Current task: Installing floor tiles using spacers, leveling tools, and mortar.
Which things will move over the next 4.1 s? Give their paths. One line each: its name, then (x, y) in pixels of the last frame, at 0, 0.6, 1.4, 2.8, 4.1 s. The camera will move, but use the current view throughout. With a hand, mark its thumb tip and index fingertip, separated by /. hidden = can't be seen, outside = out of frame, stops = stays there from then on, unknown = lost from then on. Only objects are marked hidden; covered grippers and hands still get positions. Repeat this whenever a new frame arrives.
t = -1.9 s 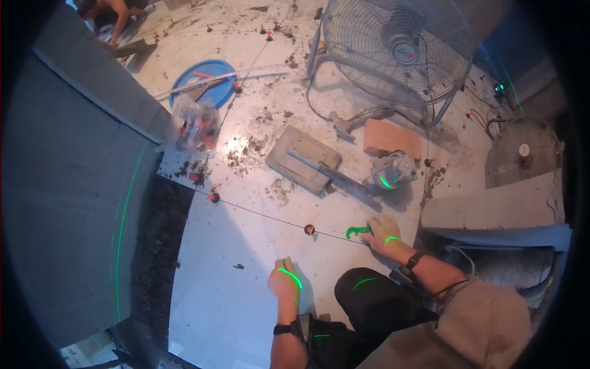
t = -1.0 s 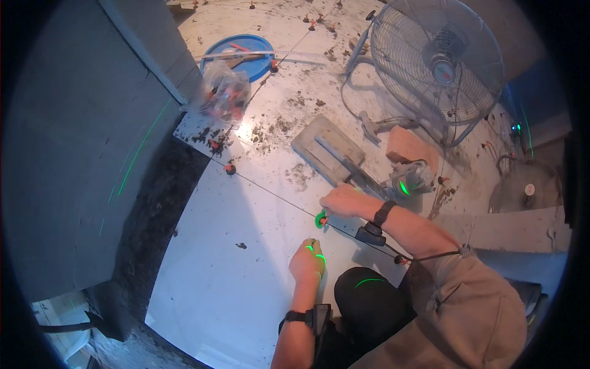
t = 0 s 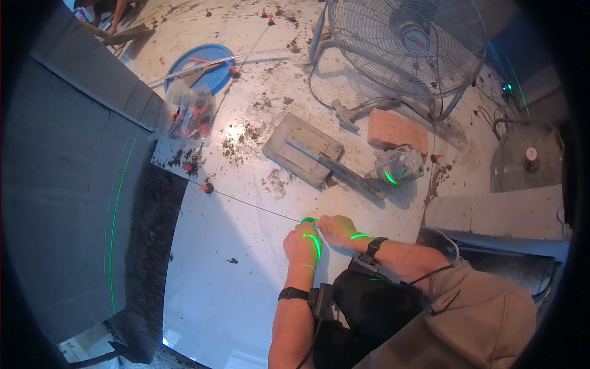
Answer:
green plastic spacer wrench: (310, 220) (310, 218) (349, 222) (346, 283) (393, 203)
left hand: (311, 226)/(310, 225) (305, 234)/(294, 228) (297, 294)/(256, 279) (288, 342)/(252, 336) (283, 346)/(245, 337)
right hand: (321, 224)/(322, 225) (320, 211)/(322, 215) (350, 231)/(356, 217) (352, 290)/(354, 279) (401, 262)/(401, 245)

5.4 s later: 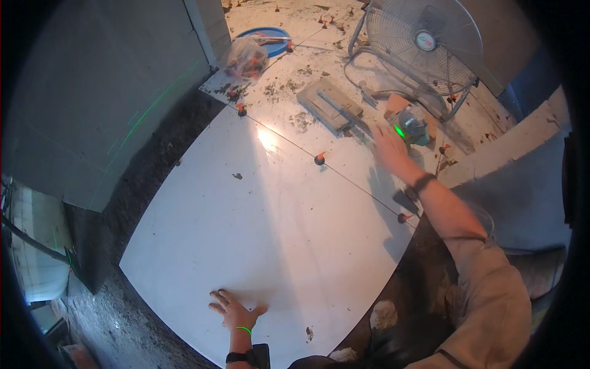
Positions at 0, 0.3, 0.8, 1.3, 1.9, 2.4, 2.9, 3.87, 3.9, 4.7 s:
rectangular tile beating paddle: (334, 106) (333, 107) (231, 180) (252, 250) (254, 266) (289, 269) (307, 273) (307, 273) (307, 273) (257, 268)
left hand: (268, 306)/(218, 291) (266, 307)/(219, 291) (260, 310)/(219, 290) (259, 308)/(219, 290) (265, 312)/(224, 292) (264, 311)/(227, 293) (266, 311)/(228, 294) (265, 313)/(225, 296) (264, 313)/(226, 295) (300, 337)/(259, 315)
right hand: (379, 141)/(376, 128) (358, 128)/(359, 118) (274, 212)/(273, 212) (287, 269)/(297, 269) (310, 280)/(318, 277) (334, 283)/(339, 279) (404, 238)/(408, 227) (409, 235)/(407, 225) (410, 235)/(408, 226) (309, 283)/(320, 278)

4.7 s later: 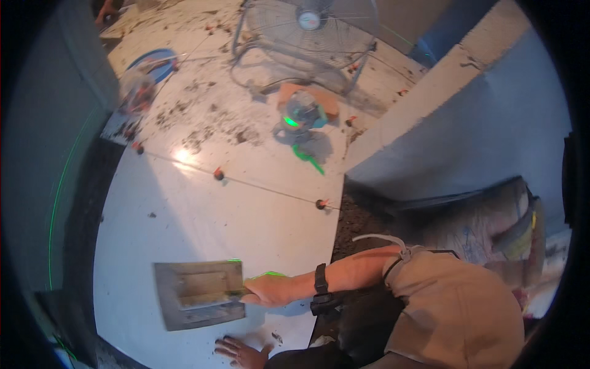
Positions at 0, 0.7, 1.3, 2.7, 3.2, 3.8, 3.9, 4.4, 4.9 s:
rectangular tile beating paddle: (203, 295) (262, 286) (272, 297) (278, 291) (257, 293) (244, 282) (235, 274) (209, 246) (204, 247)
left hand: (273, 344)/(226, 336) (237, 347)/(224, 337) (241, 347)/(226, 336) (270, 341)/(229, 337) (275, 341)/(234, 339) (215, 330)/(189, 330) (183, 316)/(162, 315) (169, 305)/(156, 305) (175, 311)/(163, 311)
right hand: (248, 297)/(259, 287) (293, 289)/(302, 281) (333, 230)/(332, 222) (314, 292)/(322, 278) (287, 291)/(297, 278) (271, 277)/(285, 268) (265, 271)/(280, 263) (229, 233)/(237, 220) (135, 162)/(133, 156)

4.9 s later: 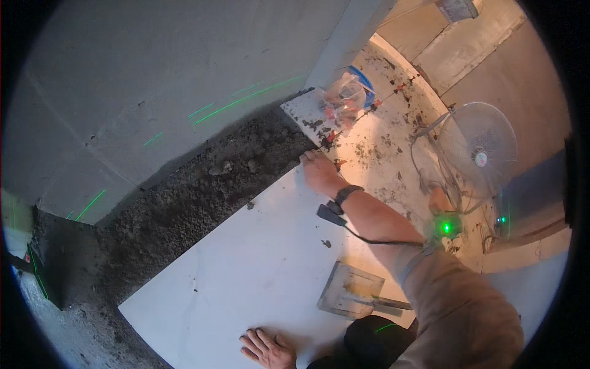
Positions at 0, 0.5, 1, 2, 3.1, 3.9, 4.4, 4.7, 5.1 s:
left hand: (278, 336)/(257, 330) (279, 336)/(258, 332) (280, 336)/(260, 332) (282, 336)/(260, 332) (255, 337)/(247, 329) outside outside outside outside
right hand: (309, 166)/(306, 157) (314, 162)/(307, 155) (308, 160)/(301, 154) (289, 171)/(296, 153) (427, 323)/(425, 318) (410, 311)/(407, 306) (411, 299)/(409, 301) (411, 298)/(410, 299) (399, 304)/(400, 300)

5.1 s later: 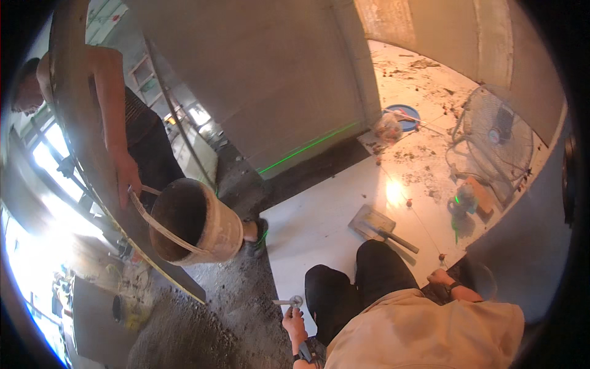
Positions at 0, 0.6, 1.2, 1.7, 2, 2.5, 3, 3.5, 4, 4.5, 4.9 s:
left hand: (296, 306)/(296, 305) (295, 314)/(293, 312) (295, 324)/(293, 322) (295, 324)/(293, 323) (298, 305)/(296, 303) (249, 262)/(247, 261) (306, 288)/(303, 286) (316, 275)/(321, 284) (321, 277)/(323, 284) stops
right hand: (427, 277)/(432, 278) (426, 274)/(430, 276) (425, 273)/(430, 274) (426, 270)/(429, 273) (428, 280)/(431, 281) (436, 252)/(436, 257) (439, 288)/(444, 287) (435, 258)/(437, 263) (416, 238)/(418, 242) (413, 246)/(418, 251) (416, 247)/(420, 252)

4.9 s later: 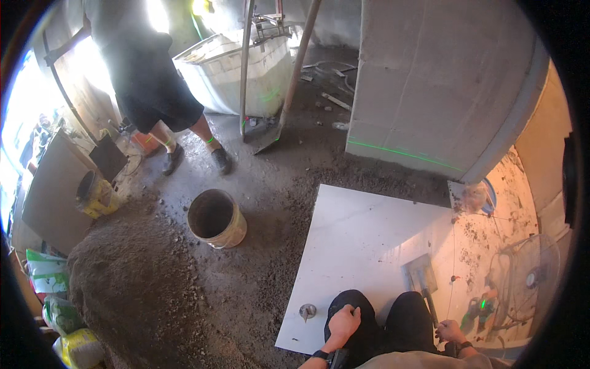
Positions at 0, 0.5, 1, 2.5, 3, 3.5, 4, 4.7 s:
left hand: (359, 306)/(352, 310) (362, 306)/(355, 309) (361, 307)/(354, 309) (360, 290)/(359, 290) (358, 290)/(356, 290) (358, 289)/(356, 289) (386, 187)/(365, 178) (361, 283)/(359, 287)
right hand: (439, 323)/(438, 329) (444, 329)/(440, 333) (442, 329)/(438, 333) (437, 342)/(436, 343) (435, 344)/(433, 345) (435, 339)/(434, 341) (439, 345)/(438, 348) (434, 337)/(431, 344)

